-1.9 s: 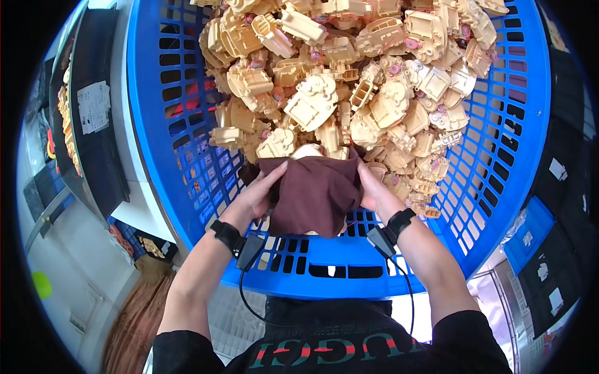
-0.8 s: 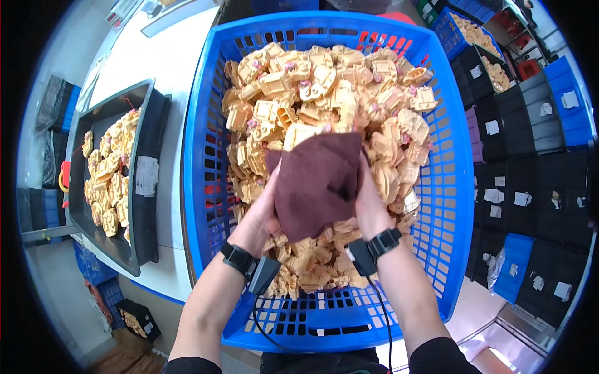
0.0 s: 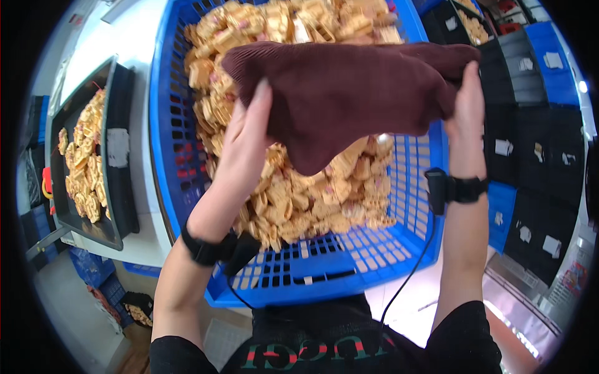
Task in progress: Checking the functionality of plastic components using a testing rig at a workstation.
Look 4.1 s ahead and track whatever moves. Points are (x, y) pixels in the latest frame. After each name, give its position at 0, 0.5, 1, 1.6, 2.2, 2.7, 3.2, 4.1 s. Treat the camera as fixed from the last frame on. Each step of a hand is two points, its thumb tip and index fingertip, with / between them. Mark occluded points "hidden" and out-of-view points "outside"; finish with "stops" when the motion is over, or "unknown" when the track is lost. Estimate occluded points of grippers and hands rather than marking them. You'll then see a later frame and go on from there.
maroon cloth: (348, 93) (346, 219) (336, 205) (338, 205) (335, 209) (337, 213) (332, 212) (362, 182)
bunch of beige plastic parts: hidden hidden hidden (338, 172) (338, 172) (344, 179) (345, 182) (348, 155)
left hand: (266, 86)/(276, 76) (304, 215)/(292, 195) (299, 196)/(280, 182) (301, 183)/(289, 176) (291, 182)/(288, 178) (299, 182)/(304, 182) (303, 187)/(313, 184) (316, 150)/(329, 151)
right hand: (473, 64)/(452, 53) (390, 190)/(400, 175) (373, 191)/(388, 181) (383, 178)/(392, 177) (386, 171)/(387, 172) (380, 169)/(377, 173) (381, 172)/(368, 175) (384, 150)/(362, 150)

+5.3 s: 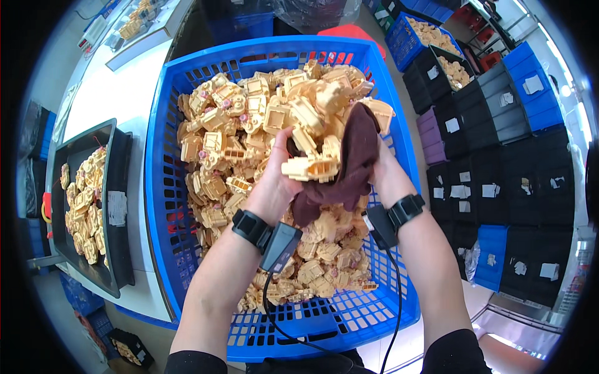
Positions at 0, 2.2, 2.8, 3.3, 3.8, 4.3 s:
maroon cloth: (348, 173) (252, 314) (249, 338) (274, 283) (269, 285) (264, 311)
left hand: (294, 127)/(316, 130) (197, 315)/(212, 312) (183, 357)/(194, 350) (227, 306)/(215, 288) (238, 308)/(228, 291) (208, 340)/(208, 353)
right hand: (354, 109)/(330, 111) (341, 260)/(336, 265) (329, 277)/(324, 284) (328, 268)/(326, 263) (292, 269)/(304, 266) (330, 308)/(340, 301)

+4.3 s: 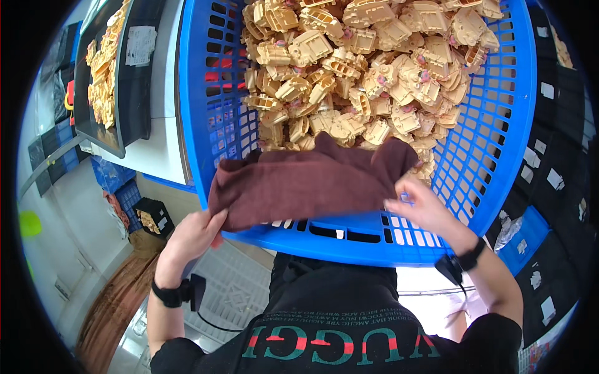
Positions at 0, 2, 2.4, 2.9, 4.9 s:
maroon cloth: (309, 185) (320, 157) (319, 157) (314, 154) (306, 133)
left hand: (225, 213)/(221, 230) (280, 146)/(275, 148) (282, 138)/(285, 147) (272, 134)/(273, 139) (269, 119)/(282, 120)
right hand: (388, 206)/(401, 202) (349, 140)/(348, 147) (356, 128)/(347, 134) (344, 130)/(334, 138) unknown

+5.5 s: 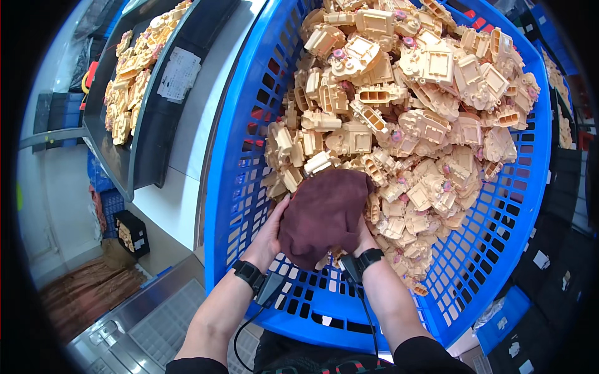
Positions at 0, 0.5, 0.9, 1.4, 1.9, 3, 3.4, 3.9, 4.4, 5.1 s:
maroon cloth: (324, 215) (323, 213) (331, 203) (352, 128) (398, 45) (552, 116) (485, 349) (468, 352) (433, 358) (429, 316)
bunch of beige plastic parts: (311, 164) (310, 159) (307, 142) (314, 36) outside hidden hidden hidden hidden hidden
left hand: (286, 199)/(295, 197) (286, 192)/(285, 188) (284, 181)/(277, 169) (307, 68)/(302, 58) outside outside (352, 357)/(354, 347) outside/(481, 370) unknown

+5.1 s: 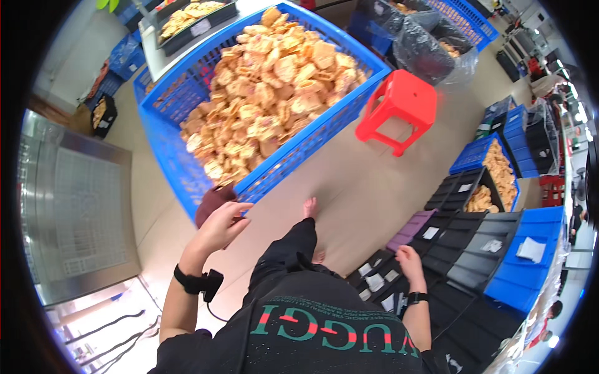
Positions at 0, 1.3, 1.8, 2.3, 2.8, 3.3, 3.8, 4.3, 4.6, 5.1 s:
maroon cloth: (213, 202) (215, 221) stops
red plastic stool: (401, 109) (401, 109) (401, 109) (401, 109) (401, 109) (404, 107) (404, 125) (402, 137) (402, 150) (389, 100)
left hand: (247, 223)/(250, 208) (244, 161)/(247, 160) (296, 160)/(295, 163) (304, 59)/(301, 63) outside/(286, 2) (268, 18)/(264, 22) (268, 11)/(265, 13) (274, 5)/(270, 7) stops
right hand: (399, 251)/(399, 248) (433, 105)/(435, 110) (416, 70)/(420, 70) (396, 54)/(398, 56) (411, 55)/(413, 58) (397, 65)/(398, 68) (393, 79)/(394, 82) (391, 94)/(392, 97) (387, 109)/(389, 111) (376, 64)/(375, 68)

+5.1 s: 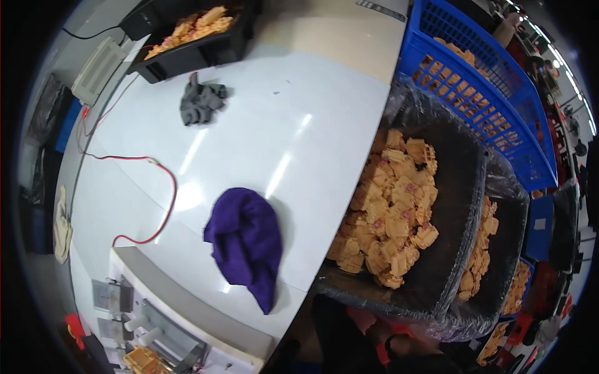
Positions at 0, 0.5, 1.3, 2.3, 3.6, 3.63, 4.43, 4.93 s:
red plastic stool: (391, 332) (363, 341) (289, 352) stops
right hand: (370, 337)/(369, 335) (361, 324)/(359, 320) (337, 337)/(331, 332) outside outside outside outside outside

